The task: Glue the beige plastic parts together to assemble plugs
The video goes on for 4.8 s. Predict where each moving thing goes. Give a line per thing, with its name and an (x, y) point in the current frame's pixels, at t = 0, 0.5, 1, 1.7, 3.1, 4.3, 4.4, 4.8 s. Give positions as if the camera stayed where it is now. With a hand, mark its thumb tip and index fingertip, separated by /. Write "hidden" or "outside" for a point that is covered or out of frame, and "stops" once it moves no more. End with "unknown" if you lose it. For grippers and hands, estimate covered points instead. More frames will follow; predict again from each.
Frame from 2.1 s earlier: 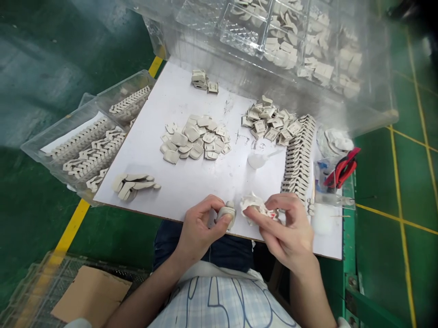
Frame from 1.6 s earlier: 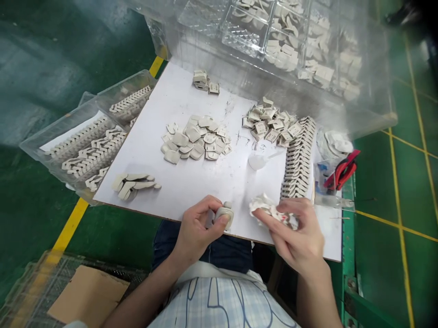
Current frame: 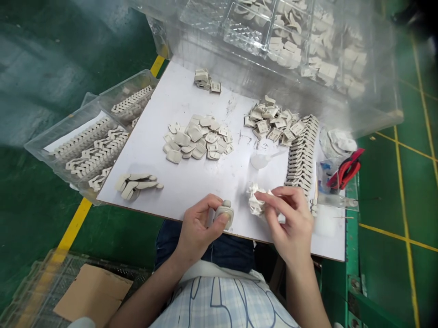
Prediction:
beige plastic plug body: (224, 215) (226, 229) (237, 224) (232, 224) (212, 198) (222, 202) (223, 202) (233, 222)
crumpled white tissue: (256, 200) (246, 198) (429, 199) (353, 198) hidden (349, 197) stops
left hand: (229, 211)/(223, 220) (231, 221)/(225, 228) (241, 220)/(231, 222) (239, 218)/(231, 220) (206, 200)/(220, 192) (219, 205)/(228, 193) (220, 205)/(229, 193) (232, 231)/(244, 216)
right hand: (270, 204)/(254, 196) (255, 209)/(247, 203) (425, 199)/outside (386, 202)/(349, 194) (314, 150)/(306, 148) (271, 161)/(263, 154) (277, 162)/(272, 159) (280, 195)/(273, 197)

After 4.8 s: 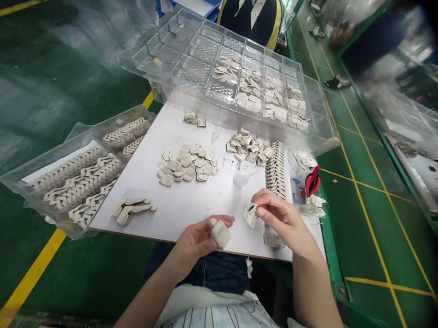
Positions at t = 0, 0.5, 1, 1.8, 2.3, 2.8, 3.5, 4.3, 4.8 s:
beige plastic plug body: (220, 234) (208, 232) (207, 218) (208, 217) (208, 217) (208, 217) (206, 217) (221, 226) (222, 224)
slotted beige plastic piece: (251, 215) (215, 212) (222, 209) (222, 211) (223, 211) (223, 210) (222, 210) (237, 221) (236, 218)
small white glue bottle: (241, 179) (241, 179) (280, 191) (262, 207) (261, 207) (266, 207) (236, 187) stops
thin metal needle: hidden hidden hidden hidden hidden hidden hidden (321, 213) (264, 220)
left hand: (219, 240)/(230, 228) (202, 237)/(219, 225) (199, 211)/(216, 211) (200, 210)/(218, 211) (200, 211)/(219, 212) (200, 211)/(218, 211) (199, 210)/(215, 209) (216, 218)/(226, 215) (215, 213)/(225, 212)
right hand: (255, 207)/(252, 209) (243, 188)/(248, 189) (284, 184)/(275, 192) (254, 193)/(256, 214) (256, 193)/(257, 214) (261, 194)/(261, 213) (232, 190)/(235, 186) (337, 202)/(338, 210) (305, 211)/(298, 223)

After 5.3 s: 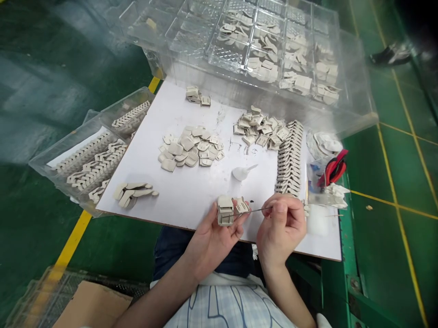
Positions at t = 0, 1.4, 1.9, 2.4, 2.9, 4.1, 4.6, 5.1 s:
beige plastic plug body: (225, 211) (228, 229) (217, 217) (214, 210) (215, 212) (234, 206) (225, 209) (226, 211)
slotted beige plastic piece: (242, 206) (243, 215) (254, 217) (229, 215) (228, 216) (230, 224) (220, 229) (221, 230)
thin metal needle: (252, 211) hidden (334, 216) stops
left hand: (219, 199)/(230, 200) (223, 225)/(240, 225) (215, 224)/(228, 213) (214, 212)/(217, 202) (224, 220)/(220, 203) (223, 216)/(228, 225) (217, 220)/(221, 227) (220, 224)/(228, 226)

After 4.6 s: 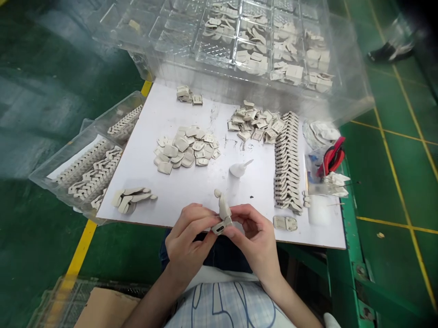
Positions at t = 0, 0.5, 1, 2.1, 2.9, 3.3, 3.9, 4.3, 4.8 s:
beige plastic plug body: (224, 207) (225, 209) (225, 208) (146, 201) stops
slotted beige plastic piece: (220, 227) (221, 228) (222, 227) (134, 211) stops
small white glue bottle: (237, 169) (237, 169) (237, 169) (237, 169) (237, 169) (237, 169) (237, 169) (258, 173) (258, 182)
beige plastic plug body: (285, 223) (285, 223) (285, 223) (285, 223) (285, 223) (288, 230) (216, 217) (214, 207) (216, 207)
left hand: (216, 218)/(220, 225) (220, 222)/(226, 223) (220, 219)/(222, 225) (142, 210)/(112, 203) (148, 228)/(119, 226) (195, 235)/(201, 236) (202, 206)/(220, 205) (202, 199)/(220, 198) (204, 199)/(221, 199)
right hand: (219, 227)/(224, 215) (219, 231)/(223, 217) (223, 227)/(224, 214) (210, 229)/(201, 211) (306, 224)/(302, 219) (290, 230)/(279, 214) (244, 210)/(241, 198) (255, 168)/(252, 169) (264, 167)/(261, 189)

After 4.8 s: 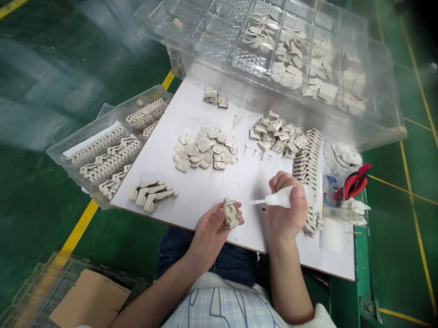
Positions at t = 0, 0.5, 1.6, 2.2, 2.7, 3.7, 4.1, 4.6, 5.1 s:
small white glue bottle: (283, 198) (280, 203) (281, 205) (280, 208) (284, 207) (222, 179) stops
thin metal needle: (352, 233) (352, 233) (352, 233) (352, 233) (352, 233) (352, 233) (352, 233) (352, 233) (361, 216)
beige plastic plug body: (232, 214) (233, 214) (232, 214) (232, 214) (231, 214) (230, 220) (226, 222) (235, 234) (241, 223)
rounded beige plastic cover: hidden hidden hidden hidden hidden hidden (238, 167) (244, 210) (258, 215)
left hand: (224, 205)/(237, 207) (225, 203)/(237, 206) (224, 204)/(238, 206) (225, 204)/(238, 206) (224, 205)/(237, 208) (216, 213)/(237, 215) (215, 215)/(237, 216) (226, 231)/(247, 223) (233, 209)/(250, 212)
right hand: (296, 184)/(283, 204) (279, 190)/(274, 211) (279, 191)/(276, 213) (277, 196)/(274, 217) (281, 194)/(279, 216) (247, 167)/(245, 162) (238, 171)/(244, 170) (240, 221)/(244, 214) (378, 208)/(378, 215)

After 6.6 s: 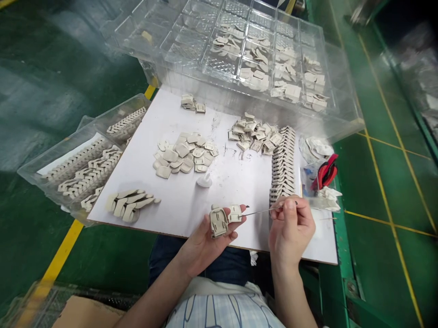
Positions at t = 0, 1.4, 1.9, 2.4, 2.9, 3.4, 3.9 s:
thin metal needle: (258, 212) (329, 221) stops
beige plastic plug body: (218, 221) (216, 262) (219, 232) (218, 221) (219, 220) (227, 224) (226, 225)
rounded beige plastic cover: (235, 214) (234, 235) (243, 223) (224, 223) (221, 219) (227, 226) (226, 227)
left hand: (209, 210)/(228, 210) (205, 264)/(233, 257) (209, 232)/(229, 224) (218, 224)/(221, 209) (221, 222)/(219, 217) (223, 225)/(225, 231) (223, 226)/(224, 236)
right hand: (290, 200)/(285, 211) (246, 229)/(237, 235) (250, 227)/(239, 225) (225, 234)/(225, 224) (227, 232)/(225, 226) (229, 228)/(229, 233) (228, 227)/(230, 232)

